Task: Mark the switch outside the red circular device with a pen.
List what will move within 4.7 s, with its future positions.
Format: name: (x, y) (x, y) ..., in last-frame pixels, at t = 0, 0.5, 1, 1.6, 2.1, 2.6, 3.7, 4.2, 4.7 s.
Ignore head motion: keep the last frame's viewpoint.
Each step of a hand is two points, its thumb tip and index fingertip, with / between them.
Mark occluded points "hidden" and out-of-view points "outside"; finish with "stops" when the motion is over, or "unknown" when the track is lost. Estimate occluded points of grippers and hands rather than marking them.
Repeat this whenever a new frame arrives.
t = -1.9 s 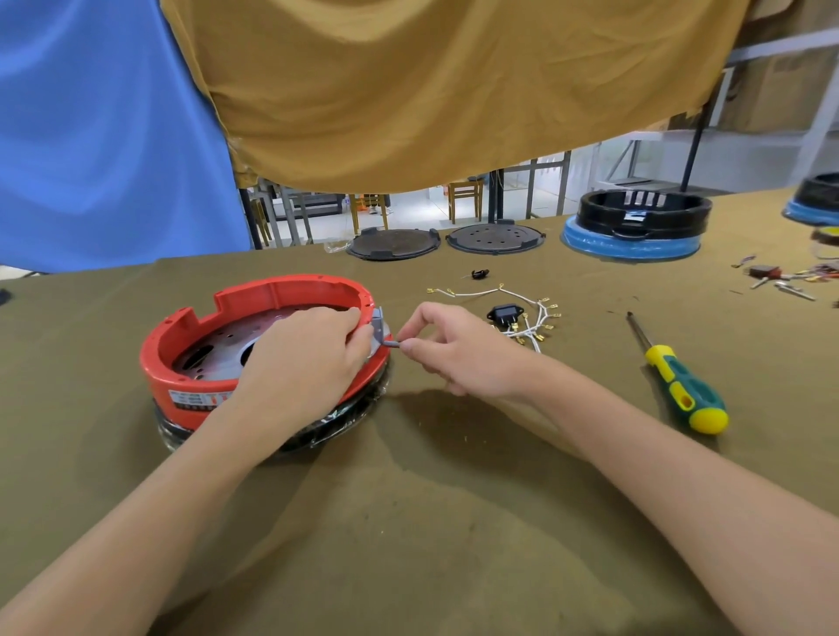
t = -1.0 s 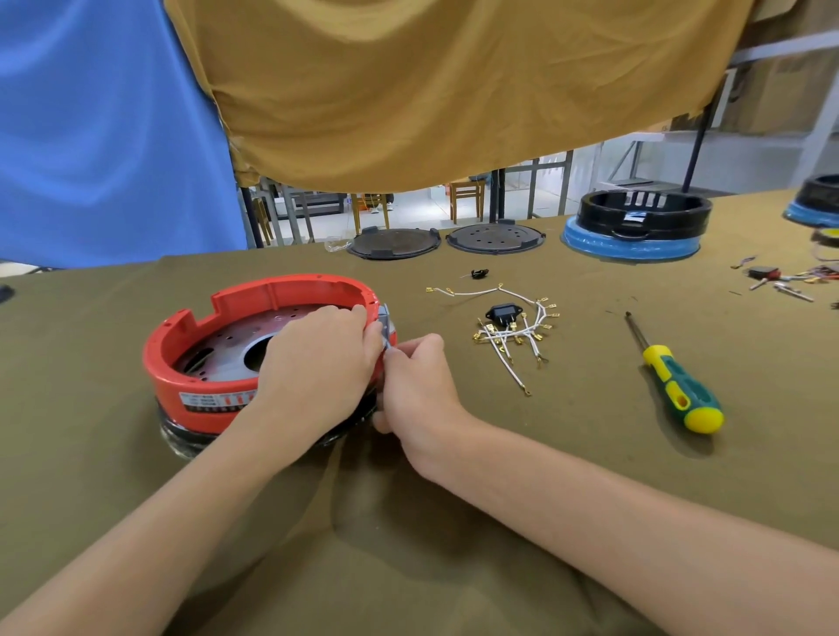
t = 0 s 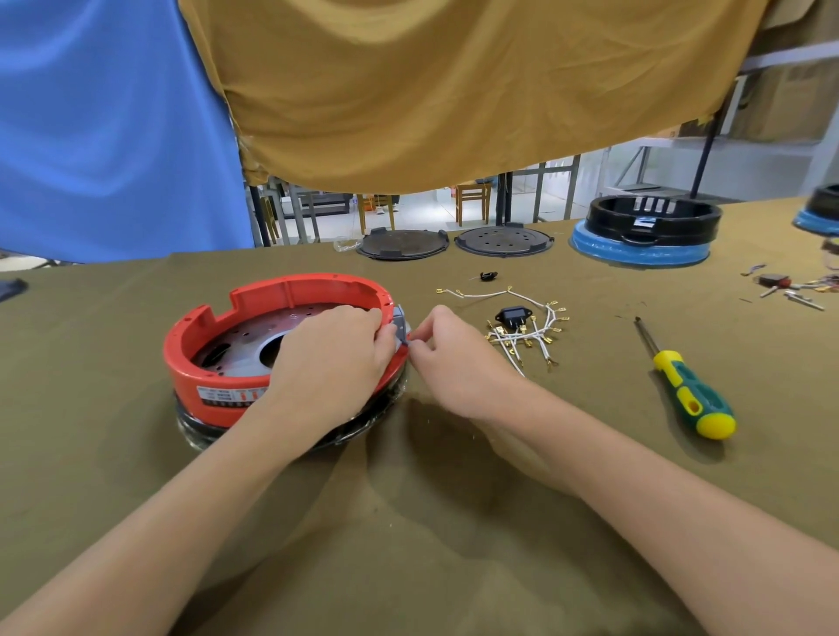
red circular device: (283, 357) (283, 358) (294, 357) (290, 352) (298, 353) (311, 349) (384, 336) stops
slim grey pen: (408, 342) (420, 325) (432, 308) (445, 301) (476, 286) (505, 272) (445, 287) (466, 277) (453, 281)
grey square switch: (399, 323) (398, 323) (409, 329) (424, 306) (537, 306) hidden hidden hidden hidden
left hand: (392, 314)/(372, 341) (391, 316)/(377, 338) (396, 318)/(380, 341) (390, 316)/(374, 329) (393, 323)/(378, 330) (399, 333)/(374, 333) (377, 361)/(395, 336) (394, 356)/(395, 340) (397, 320)/(401, 321)
right hand: (412, 336)/(414, 342) (399, 333)/(408, 342) (431, 314)/(426, 304) (417, 308)/(427, 321) (537, 301)/(544, 304) (511, 284)/(510, 271) (461, 268)/(455, 275) (483, 262)/(478, 261) (453, 268)/(467, 257)

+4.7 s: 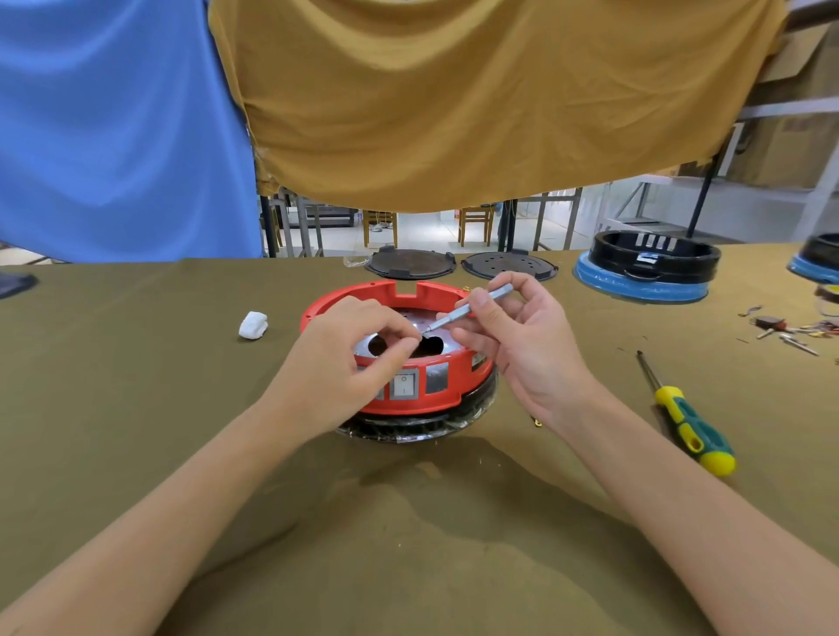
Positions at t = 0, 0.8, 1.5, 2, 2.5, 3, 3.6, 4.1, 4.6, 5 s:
slim grey pen: (469, 308) (462, 312) (442, 317) (439, 313) (423, 311) (424, 317) (419, 323) (415, 319) (399, 325) (398, 324)
left hand: (414, 343)/(418, 343) (409, 388)/(405, 360) (411, 398)/(405, 365) (412, 400)/(404, 367) (412, 400)/(403, 367) (410, 401)/(402, 366) (414, 401)/(406, 366) (426, 406)/(411, 367) (429, 404)/(411, 369) (426, 401)/(411, 378)
right hand: (470, 296)/(483, 286) (457, 298)/(461, 302) (425, 310)/(432, 315) (425, 298)/(428, 308) (406, 304)/(416, 311) (410, 300)/(413, 311) (403, 305)/(403, 315) (403, 313)/(405, 317) (384, 317)/(393, 323) (380, 310)/(389, 319)

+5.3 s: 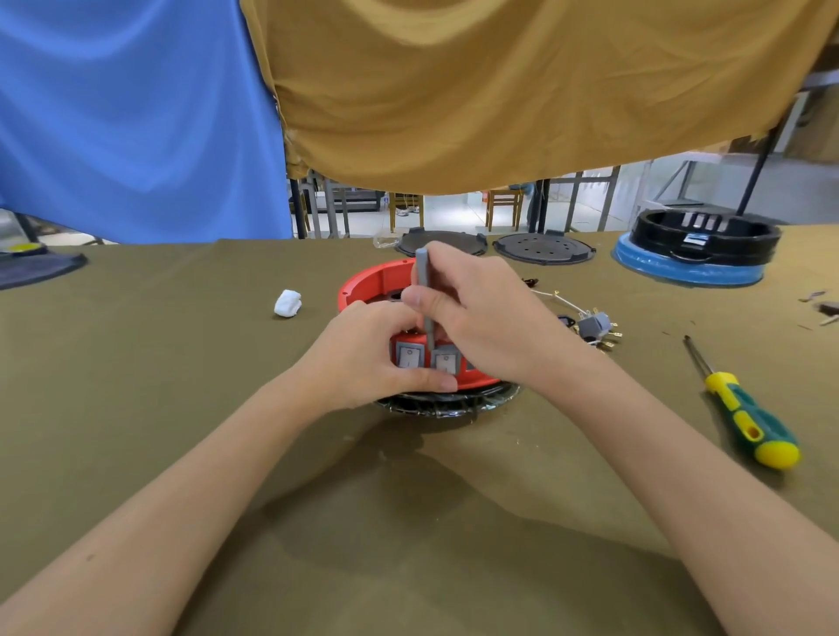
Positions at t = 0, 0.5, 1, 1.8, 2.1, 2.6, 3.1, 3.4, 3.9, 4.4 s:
slim grey pen: (426, 299) (434, 297) (421, 299) (468, 291) (458, 300) (468, 301) (477, 297) (477, 292) (437, 307) (430, 306)
right hand: (404, 285)/(432, 301) (413, 288)/(432, 301) (396, 283)/(423, 303) (454, 270)/(454, 286) (441, 292)/(448, 305) (455, 280)/(450, 289) (468, 279)/(459, 285) (469, 272)/(460, 279) (426, 299)/(424, 311) (409, 289)/(422, 309)

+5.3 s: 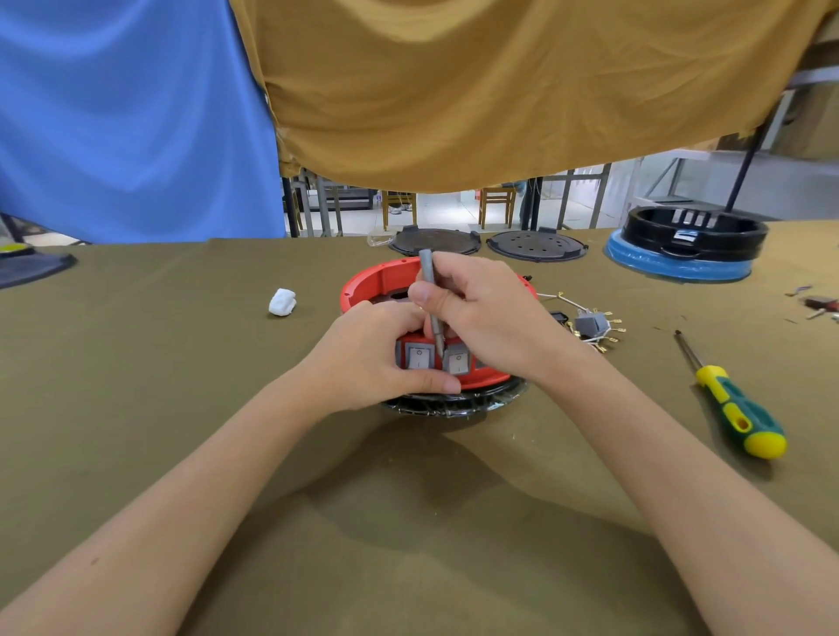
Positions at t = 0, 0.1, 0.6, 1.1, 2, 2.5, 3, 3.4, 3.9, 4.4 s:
red circular device: (438, 337) (438, 337) (438, 337) (439, 336) (440, 337) (346, 351) (326, 352) stops
slim grey pen: (433, 302) (455, 286) (474, 293) (474, 290) (480, 291) (497, 274) (472, 336) (450, 358) (439, 360) (442, 364)
left hand: (469, 384)/(444, 351) (466, 382)/(444, 351) (437, 357)/(438, 352) (439, 355)/(437, 353) (440, 356)/(440, 354) (450, 338)/(416, 349) (422, 319)/(409, 335) (420, 313)/(405, 335) (420, 312)/(407, 327) (422, 312)/(408, 326)
right hand: (414, 284)/(425, 306) (442, 266)/(442, 286) (460, 284)/(463, 295) (461, 276)/(458, 289) (466, 269)/(463, 287) (483, 254)/(496, 266) (487, 339)/(472, 341) (460, 353)/(455, 364) (446, 360)/(442, 372) (450, 372)/(434, 373)

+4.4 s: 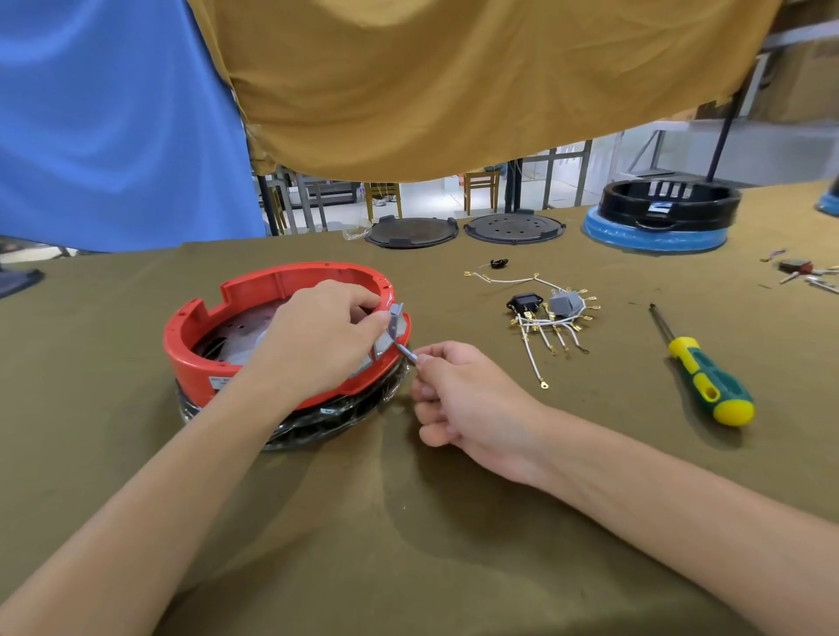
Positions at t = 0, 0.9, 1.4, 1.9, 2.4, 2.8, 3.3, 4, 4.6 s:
left hand: (386, 304)/(375, 319) (384, 337)/(399, 304) (384, 332)/(393, 301) (391, 333)/(399, 303) (393, 337)/(401, 314) (392, 336)/(398, 309) (392, 338)/(396, 312) stops
right hand: (420, 363)/(403, 365) (412, 364)/(409, 365) (406, 369)/(415, 368) (407, 363)/(407, 367) (412, 357)/(420, 366) (411, 365)/(404, 359) (396, 362)/(406, 365) (395, 364)/(405, 361) (411, 357)/(406, 354)

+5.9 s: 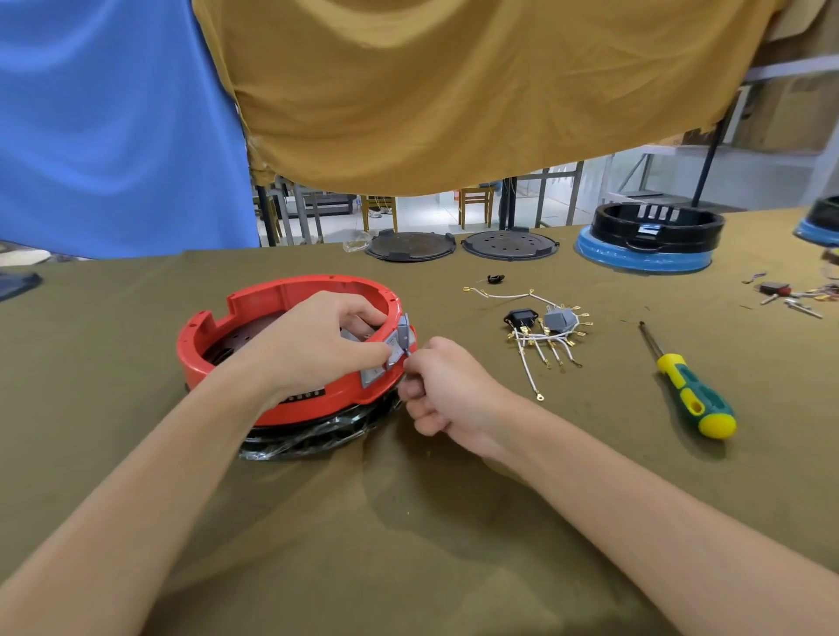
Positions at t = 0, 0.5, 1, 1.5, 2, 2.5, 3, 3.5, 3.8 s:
red circular device: (296, 363) (315, 365) (293, 364) (290, 367) (315, 367) (311, 367) (338, 353) stops
slim grey pen: (408, 353) (434, 345) (410, 359) (423, 342) (434, 327) (455, 342) (460, 340) (452, 343) (448, 352)
left hand: (393, 349)/(398, 329) (402, 360)/(411, 337) (392, 346)/(397, 326) (397, 346)/(403, 336) (406, 360)/(428, 338) (413, 357)/(423, 336) (386, 379)/(385, 353) stops
right hand: (413, 373)/(413, 366) (436, 341)/(441, 357) (422, 360)/(419, 372) (407, 365)/(411, 361) (439, 321)/(444, 337) (454, 347)/(435, 340) (456, 341)/(452, 342) (449, 336)/(444, 342) (447, 346)/(441, 354)

